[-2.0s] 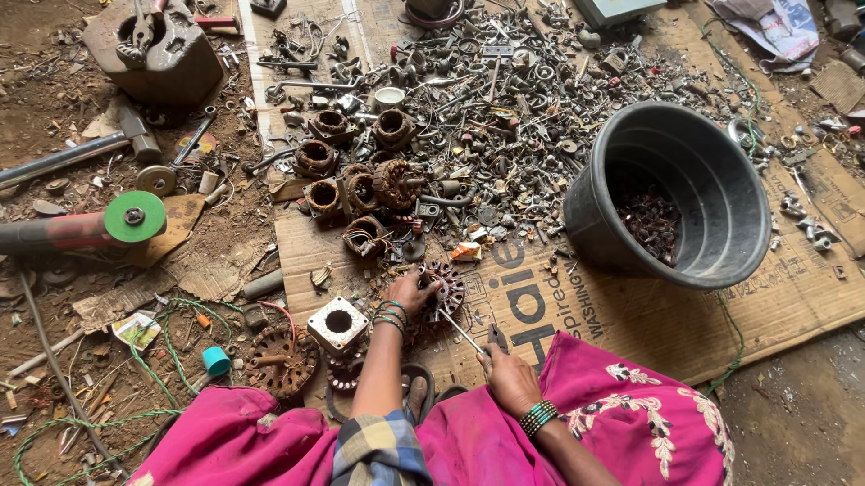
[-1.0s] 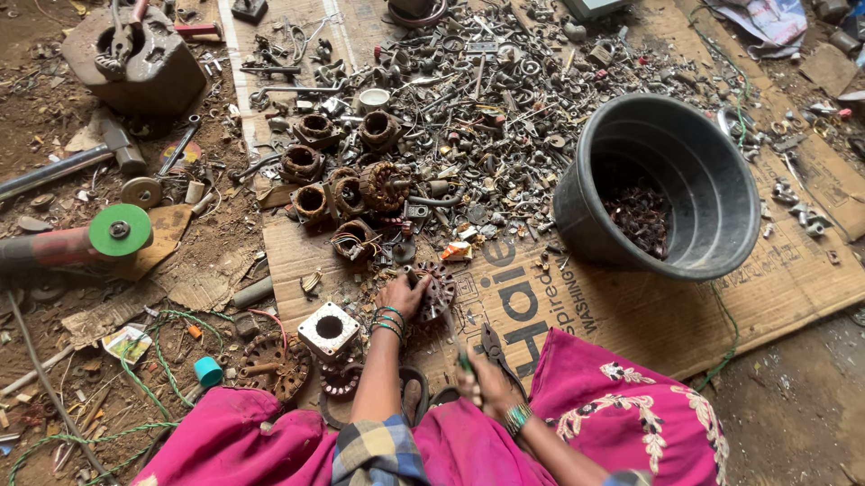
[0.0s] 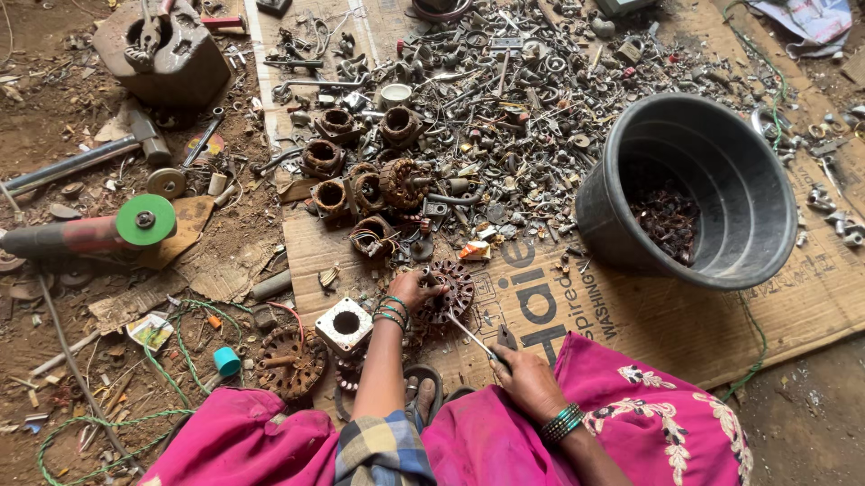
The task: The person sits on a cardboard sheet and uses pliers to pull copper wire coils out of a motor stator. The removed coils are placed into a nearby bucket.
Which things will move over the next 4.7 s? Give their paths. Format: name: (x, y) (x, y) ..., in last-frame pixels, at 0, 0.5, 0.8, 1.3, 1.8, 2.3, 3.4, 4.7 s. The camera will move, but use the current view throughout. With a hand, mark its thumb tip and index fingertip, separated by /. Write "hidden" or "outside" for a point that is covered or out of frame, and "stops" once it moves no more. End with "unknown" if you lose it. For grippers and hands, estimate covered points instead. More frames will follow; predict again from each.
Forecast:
green-handled screwdriver: (485, 348) (480, 347) (478, 341) (478, 344) (484, 329) (495, 329) (513, 299) (484, 345)
left hand: (447, 293)/(435, 287) (456, 286)/(438, 290) (456, 280)/(433, 282) (453, 278)/(431, 288) (449, 274)/(428, 285) (450, 275)/(433, 284) (444, 270)/(426, 274) (459, 278)/(448, 280)
right hand: (492, 363)/(492, 345) (487, 365)/(489, 350) (494, 366)/(492, 355) (483, 361)/(486, 347) (496, 341)/(485, 340) (501, 344)/(502, 330) (519, 307)/(503, 309) (490, 363)/(497, 359)

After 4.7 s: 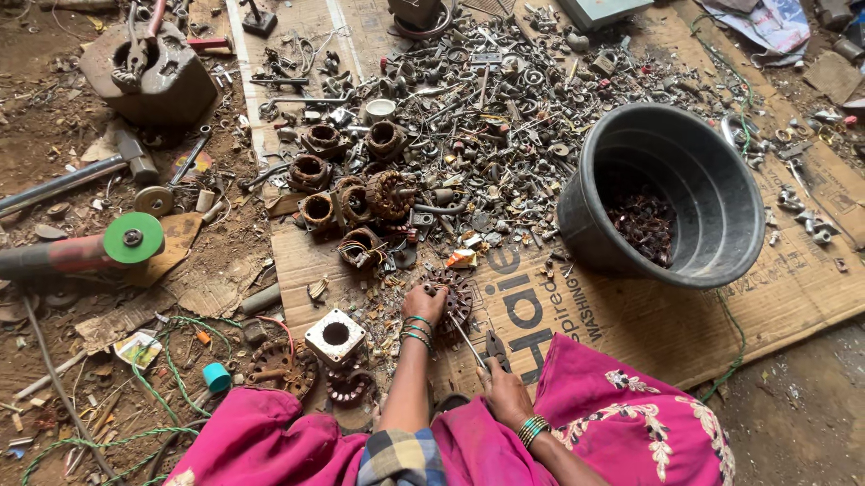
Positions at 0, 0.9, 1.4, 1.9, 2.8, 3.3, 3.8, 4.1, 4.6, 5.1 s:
round slotted motor stator with copper coils: (447, 296) (437, 297) (442, 305) (445, 302) (447, 299) (447, 300) (437, 291) (430, 292) (424, 289) (436, 291)
green-handled screwdriver: (474, 352) (471, 339) (475, 335) (483, 359) (484, 354) (480, 352) (465, 352) (456, 349) (456, 345) (559, 315)
left hand: (447, 286)/(437, 289) (433, 279)/(422, 282) (440, 290)/(428, 290) (446, 290)/(432, 295) (446, 289)/(428, 297) (444, 287)/(429, 295) (426, 277)/(419, 285) (415, 278)/(415, 285) (404, 280)/(410, 279) (415, 281)/(424, 290)
right hand: (480, 370)/(488, 365) (467, 349)/(463, 350) (485, 354)/(480, 359) (491, 376)/(498, 368) (490, 367)/(496, 362) (486, 364)/(490, 361) (479, 355)/(467, 363) (470, 355)/(462, 368) (470, 348)/(464, 361) (553, 323)/(557, 312)

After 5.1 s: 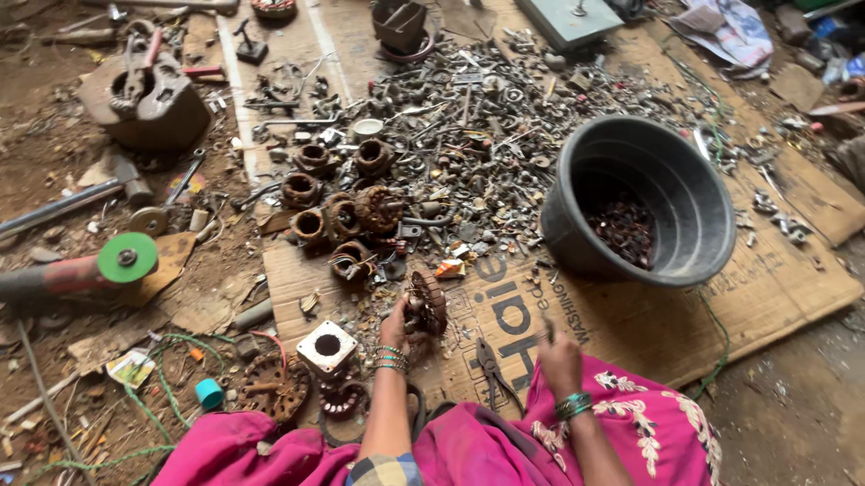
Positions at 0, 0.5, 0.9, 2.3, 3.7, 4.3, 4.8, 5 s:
round slotted motor stator with copper coils: (427, 301) (467, 332) (459, 362) (441, 309) (431, 309) (445, 305) stops
green-handled screwdriver: (546, 319) (524, 320) (524, 320) (524, 320) (524, 324) (522, 326) (527, 352) (521, 346)
left hand: (406, 292)/(416, 301) (450, 307)/(465, 310) (441, 327)/(463, 345) (447, 300)/(405, 281) (441, 304)/(413, 284) (454, 303)/(436, 281) (454, 307)/(444, 284) (456, 307)/(443, 284)
right hand: (542, 328)/(545, 317) (519, 312)/(501, 298) (484, 325)/(473, 326) (471, 322)/(460, 322) (498, 347)/(518, 352) (505, 344)/(527, 335) (517, 346)/(516, 350) (528, 364)/(524, 363)

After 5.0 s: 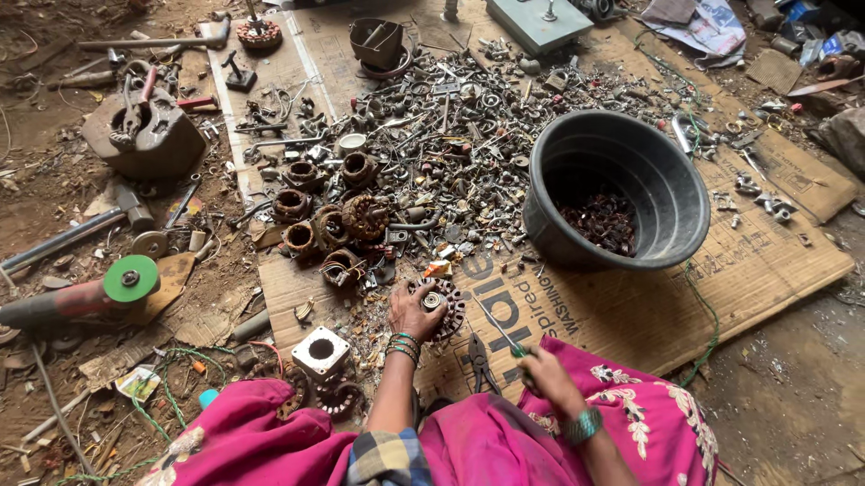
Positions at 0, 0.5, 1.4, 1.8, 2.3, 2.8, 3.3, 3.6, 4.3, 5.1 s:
round slotted motor stator with copper coils: (437, 308) (440, 302) (436, 301) (439, 300) (438, 301) (429, 299) (432, 300) (430, 301) (420, 302) (431, 299)
green-handled screwdriver: (506, 336) (498, 361) (480, 355) (498, 355) (478, 356) (464, 345) (486, 345) (512, 354) (569, 301) (569, 301)
dark metal pliers: (480, 364) (480, 364) (480, 364) (480, 364) (480, 364) (480, 364) (480, 364) (480, 364) (482, 362) (522, 313)
left hand: (446, 306)/(433, 286) (451, 305)/(436, 284) (442, 291)/(428, 284) (448, 291)/(432, 281) (449, 290)/(430, 284) (430, 287)/(415, 285) (437, 286)/(416, 285) (435, 290)/(416, 284) (422, 289)/(406, 287) (438, 291)/(422, 284)
right hand: (519, 357)/(516, 356) (508, 381)/(514, 364) (485, 372)/(487, 366) (503, 370)/(507, 364) (485, 370)/(491, 367) (473, 366)/(479, 361) (500, 360)/(503, 353) (510, 371)/(506, 364) (478, 386)/(485, 389) (520, 340)/(518, 319)

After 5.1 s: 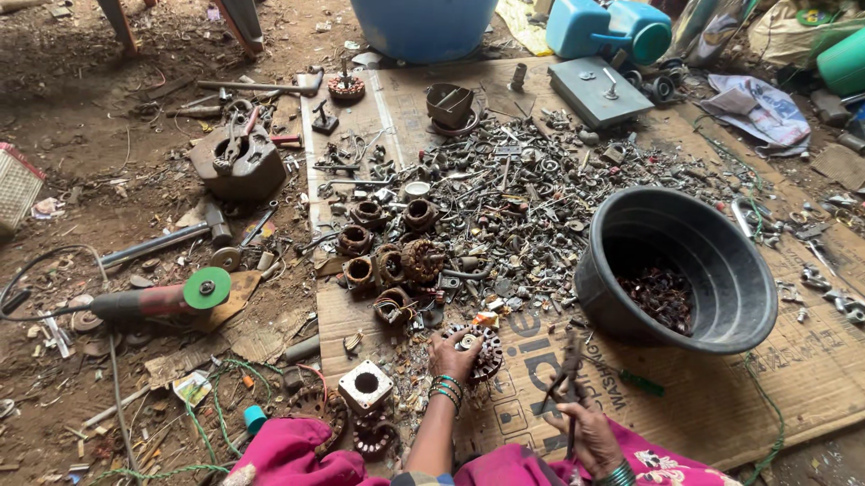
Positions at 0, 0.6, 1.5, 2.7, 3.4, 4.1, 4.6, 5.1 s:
round slotted motor stator with copper coils: (474, 350) (477, 351) (476, 351) (489, 360) (498, 366) (479, 353) (488, 355) (490, 359)
dark metal pliers: (568, 378) (534, 404) (527, 409) (533, 401) (537, 425) (518, 392) (516, 411) (524, 409)
left hand: (483, 342)/(467, 332) (487, 342)/(470, 332) (485, 347)/(471, 333) (502, 358)/(491, 340) (516, 373)/(505, 345) (486, 344)/(469, 335) (497, 352)/(484, 338) (503, 357)/(489, 334)
right hand: (564, 406)/(563, 384) (543, 418)/(537, 422) (547, 434)/(536, 436) (549, 411)/(546, 417) (548, 433)/(550, 447) (533, 420)/(533, 402) (523, 446)/(511, 431) (520, 434)/(513, 442)

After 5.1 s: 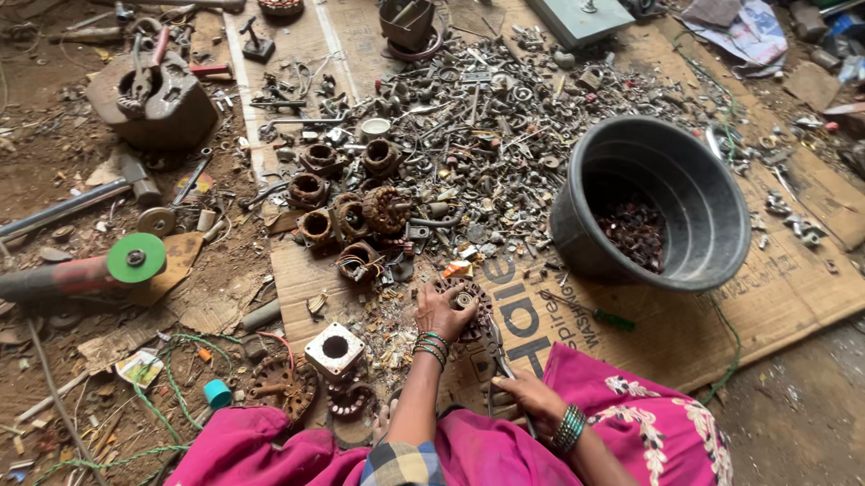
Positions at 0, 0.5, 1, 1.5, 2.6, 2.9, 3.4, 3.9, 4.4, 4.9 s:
round slotted motor stator with copper coils: (465, 309) (464, 307) (466, 306) (468, 305) (464, 303) (457, 303) (458, 306) (464, 307) (453, 311) (439, 309)
dark metal pliers: (500, 356) (498, 347) (501, 354) (506, 348) (505, 347) (499, 343) (498, 346) (501, 360) (481, 356) (463, 352)
left hand: (477, 307)/(463, 283) (482, 297)/(463, 283) (480, 296)/(459, 282) (482, 297)/(460, 284) (485, 297)/(465, 283) (479, 294)/(457, 282) (481, 297)/(458, 284) (482, 307)/(466, 289) (464, 303)/(446, 294) (445, 304)/(433, 296)
right hand: (497, 381)/(490, 387) (506, 378)/(512, 358) (494, 382)/(495, 347) (505, 378)/(502, 356) (499, 377)/(511, 375) (505, 373)/(510, 364) (497, 375)/(514, 364) (507, 398)/(499, 383) (500, 395)/(483, 382) (485, 393)/(469, 382)

